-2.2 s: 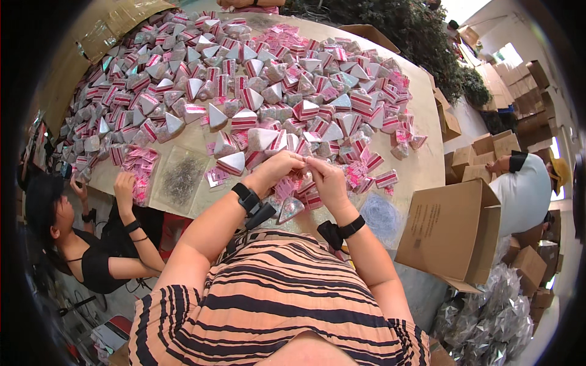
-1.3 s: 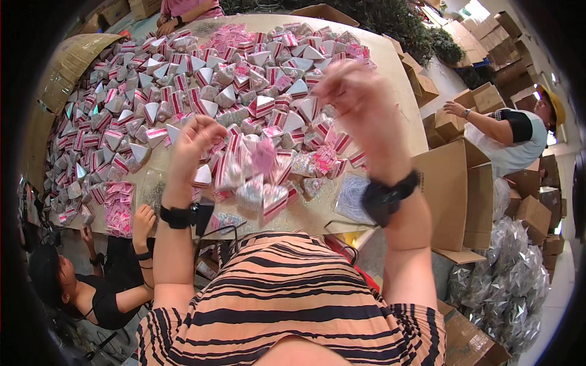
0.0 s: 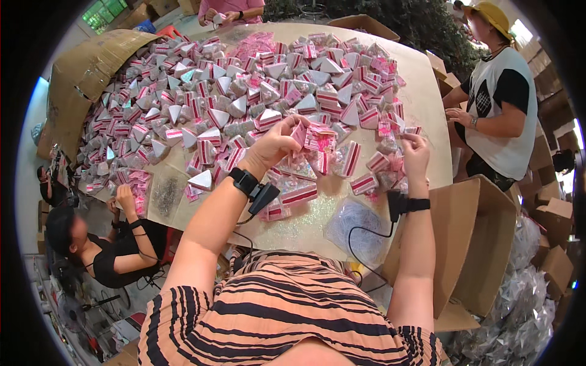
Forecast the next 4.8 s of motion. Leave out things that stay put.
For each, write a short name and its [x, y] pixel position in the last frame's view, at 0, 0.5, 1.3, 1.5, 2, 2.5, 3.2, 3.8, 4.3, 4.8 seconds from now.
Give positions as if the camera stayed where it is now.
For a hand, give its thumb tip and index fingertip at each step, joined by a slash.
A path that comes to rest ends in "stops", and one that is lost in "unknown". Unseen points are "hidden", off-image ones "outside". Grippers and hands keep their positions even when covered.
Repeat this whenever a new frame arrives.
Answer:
first bunch of bagged cake-slice ornaments: [311, 160] [265, 150] [155, 172] [149, 171] [147, 167] [173, 175] [168, 174] [152, 179] stops
bagged cake-slice ornament with pink tag: [277, 211] [277, 211] [277, 211] [277, 211] [277, 211] [277, 211] [277, 211] [277, 211] [197, 214] [187, 226]
left hand: [298, 149]/[309, 126] [238, 134]/[266, 102] [139, 165]/[147, 130] [143, 164]/[146, 140] [142, 144]/[142, 140] [139, 156]/[142, 154] [139, 175]/[143, 174] [163, 189]/[151, 182] [232, 222]/[224, 205] [236, 227]/[234, 215]
right hand: [404, 140]/[405, 136] [304, 105]/[303, 107] [152, 105]/[153, 111] [130, 123]/[133, 124] [117, 146]/[127, 141] [175, 156]/[177, 140] [366, 236]/[371, 233] [360, 220]/[363, 219] [273, 207]/[274, 204] [275, 198]/[279, 196]

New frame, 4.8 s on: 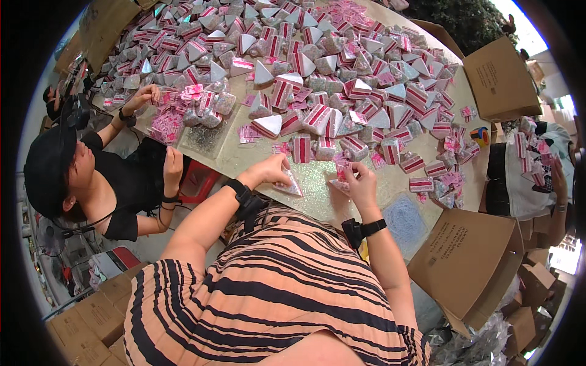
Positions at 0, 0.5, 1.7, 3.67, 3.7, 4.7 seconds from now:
second bunch of bagged cake-slice ornaments: [287, 184] [303, 157] [280, 183] [345, 177] [344, 177] [338, 154]
bagged cake-slice ornament with pink tag: [342, 181] [325, 180] hidden hidden hidden hidden
bagged cake-slice ornament with pink tag: [411, 163] [411, 163] [411, 163] [411, 163] [411, 163] [398, 146]
left hand: [292, 185]/[287, 171] [305, 161]/[314, 136] [281, 161]/[288, 157] [349, 168]/[348, 151] [349, 168]/[348, 153] [344, 153]/[341, 140]
right hand: [344, 169]/[347, 167] [328, 174]/[328, 173] [350, 198]/[350, 198] [350, 168]/[350, 160] [346, 169]/[347, 159] [415, 146]/[410, 144]

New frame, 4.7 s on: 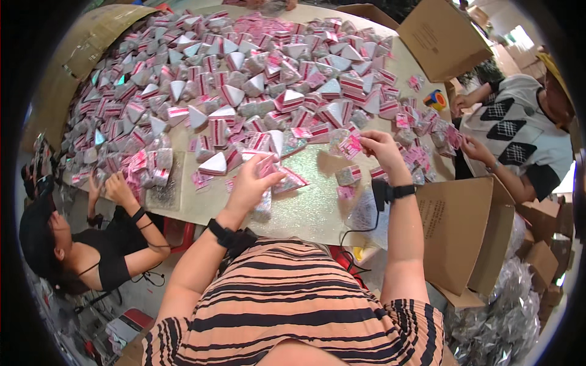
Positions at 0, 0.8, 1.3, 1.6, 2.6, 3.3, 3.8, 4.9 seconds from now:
second bunch of bagged cake-slice ornaments: [273, 181] [272, 182] [279, 193] [268, 194] [259, 199] [265, 198] [265, 186] [263, 215]
bagged cake-slice ornament with pink tag: [348, 176] [348, 176] [348, 176] [348, 176] [340, 166] [340, 163] [149, 341] hidden
left hand: [283, 174]/[278, 162] [296, 181]/[286, 156] [274, 167]/[272, 160] [264, 161]/[265, 156] [227, 153]/[249, 148] [234, 147]/[255, 154] [247, 134]/[274, 142] [268, 180]/[276, 171]
right hand: [361, 138]/[356, 138] [286, 176]/[284, 168] [358, 176]/[360, 172] [347, 186]/[346, 177] [342, 168]/[347, 164] [362, 156]/[363, 153] [310, 161]/[299, 150] [262, 194]/[261, 157]

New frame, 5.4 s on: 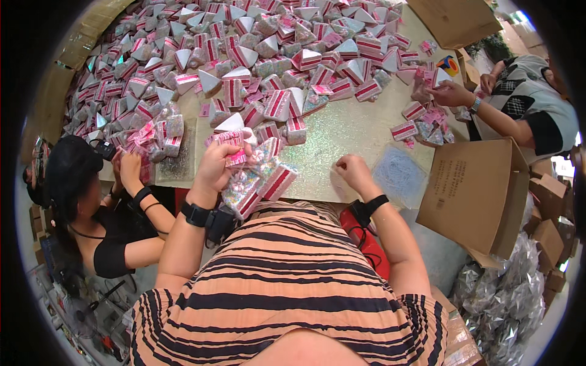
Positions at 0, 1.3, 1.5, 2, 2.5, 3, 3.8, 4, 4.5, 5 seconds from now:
second bunch of bagged cake-slice ornaments: [254, 174] [282, 174] [295, 173] [299, 170] [300, 168] [302, 168] [295, 171] [295, 172] [284, 167] [296, 175]
left hand: [236, 146]/[248, 136] [303, 143]/[303, 147] [309, 141]/[309, 146] [306, 133]/[312, 136] [306, 129]/[310, 133] [304, 125]/[309, 128] [302, 132]/[307, 134] [303, 133]/[307, 133] [302, 133]/[315, 118] [311, 141]/[318, 141]
right hand: [338, 169]/[339, 166] [308, 136]/[312, 134] [320, 128]/[321, 125] [346, 119]/[341, 115] [326, 130]/[316, 121] [319, 130]/[319, 122] [308, 130]/[312, 129] [304, 132]/[309, 132] [298, 133]/[301, 127] [306, 124]/[308, 128]

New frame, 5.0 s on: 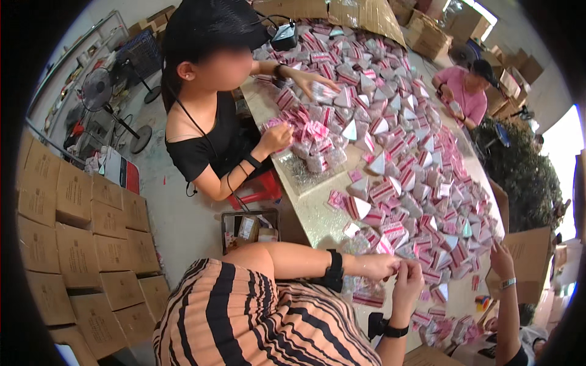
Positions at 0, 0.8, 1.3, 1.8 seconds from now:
second bunch of bagged cake-slice ornaments: [364, 279] [364, 279] [365, 266] [365, 278]
right hand: [404, 263]/[402, 266] [408, 264]/[407, 266] [403, 296]/[403, 297] [394, 282]/[396, 282]

